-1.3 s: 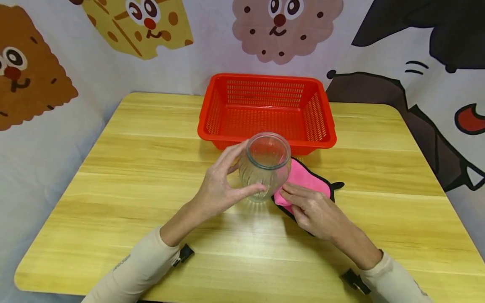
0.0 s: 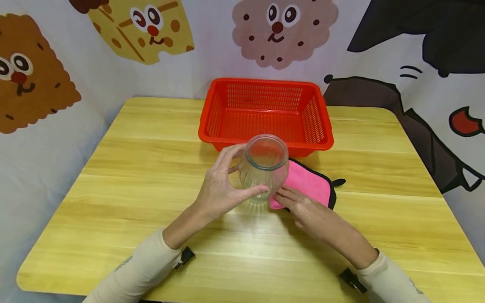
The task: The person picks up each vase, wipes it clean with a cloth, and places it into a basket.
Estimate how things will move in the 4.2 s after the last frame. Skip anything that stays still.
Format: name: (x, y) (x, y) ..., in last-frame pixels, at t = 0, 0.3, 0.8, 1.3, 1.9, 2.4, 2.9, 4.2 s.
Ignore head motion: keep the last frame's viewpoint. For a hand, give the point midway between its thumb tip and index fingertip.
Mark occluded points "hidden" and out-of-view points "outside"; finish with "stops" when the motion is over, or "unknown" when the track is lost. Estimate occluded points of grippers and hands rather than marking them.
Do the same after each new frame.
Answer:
pink cloth with black trim: (303, 186) (303, 196) (296, 187) (288, 180) (288, 180) (288, 180) (290, 183) (295, 193)
right hand: (285, 204) (300, 189) (306, 175) (292, 178) (294, 181) (294, 185) (296, 188) (290, 196)

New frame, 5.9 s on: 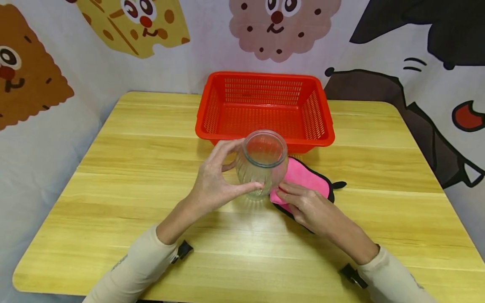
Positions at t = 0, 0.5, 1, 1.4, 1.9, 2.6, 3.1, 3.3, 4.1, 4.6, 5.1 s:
pink cloth with black trim: (302, 186) (301, 185) (303, 185) (307, 191) (288, 184) (286, 184) (286, 186) (287, 187) (287, 189) (288, 191) (290, 191)
right hand: (283, 199) (280, 201) (284, 199) (317, 177) (295, 181) (295, 184) (294, 188) (294, 190) stops

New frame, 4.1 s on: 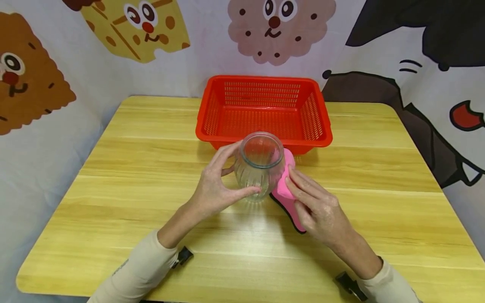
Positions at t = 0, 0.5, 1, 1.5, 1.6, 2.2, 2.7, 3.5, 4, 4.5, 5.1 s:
pink cloth with black trim: (286, 187) (287, 188) (290, 190) (291, 190) (290, 190) (293, 191) (295, 191) (297, 188) (300, 185) stops
right hand: (293, 189) (292, 189) (292, 191) (291, 191) (290, 190) (289, 192) (289, 193) (284, 197) (282, 200) stops

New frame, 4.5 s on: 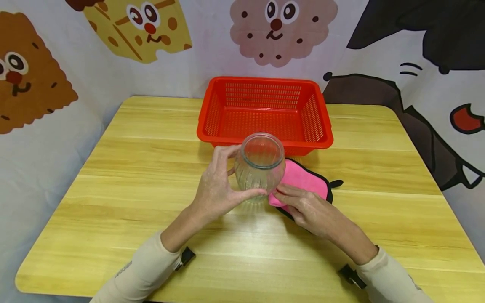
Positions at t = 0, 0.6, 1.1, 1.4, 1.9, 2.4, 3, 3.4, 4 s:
pink cloth with black trim: (300, 187) (300, 187) (302, 191) (306, 193) (297, 179) (288, 172) (287, 172) (288, 175) (287, 179)
right hand: (281, 202) (279, 203) (289, 196) (313, 179) (303, 168) (293, 174) (292, 175) (293, 178) (292, 182)

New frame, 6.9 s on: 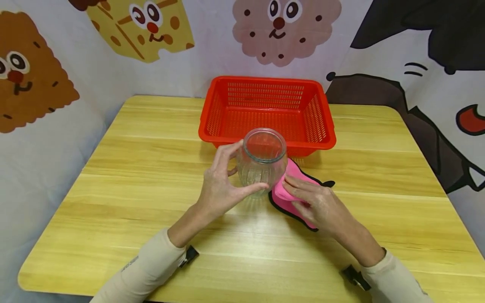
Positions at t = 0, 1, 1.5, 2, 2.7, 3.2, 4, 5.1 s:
pink cloth with black trim: (295, 192) (299, 187) (301, 184) (301, 184) (312, 184) (288, 176) (288, 180) (290, 192)
right hand: (289, 194) (284, 196) (282, 198) (282, 199) (324, 171) (291, 178) (292, 183) (291, 194)

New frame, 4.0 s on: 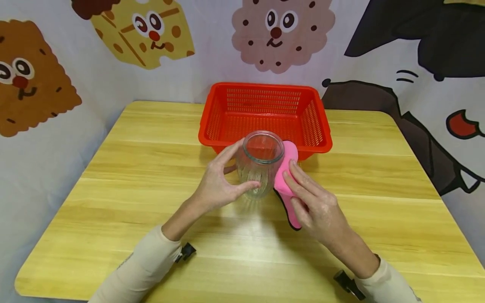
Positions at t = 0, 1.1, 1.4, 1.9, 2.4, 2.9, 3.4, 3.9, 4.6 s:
pink cloth with black trim: (286, 181) (289, 193) (290, 193) (291, 195) (292, 196) (296, 196) stops
right hand: (290, 184) (290, 195) (288, 196) (286, 197) (285, 198) (282, 200) (281, 202) (278, 203) (285, 197)

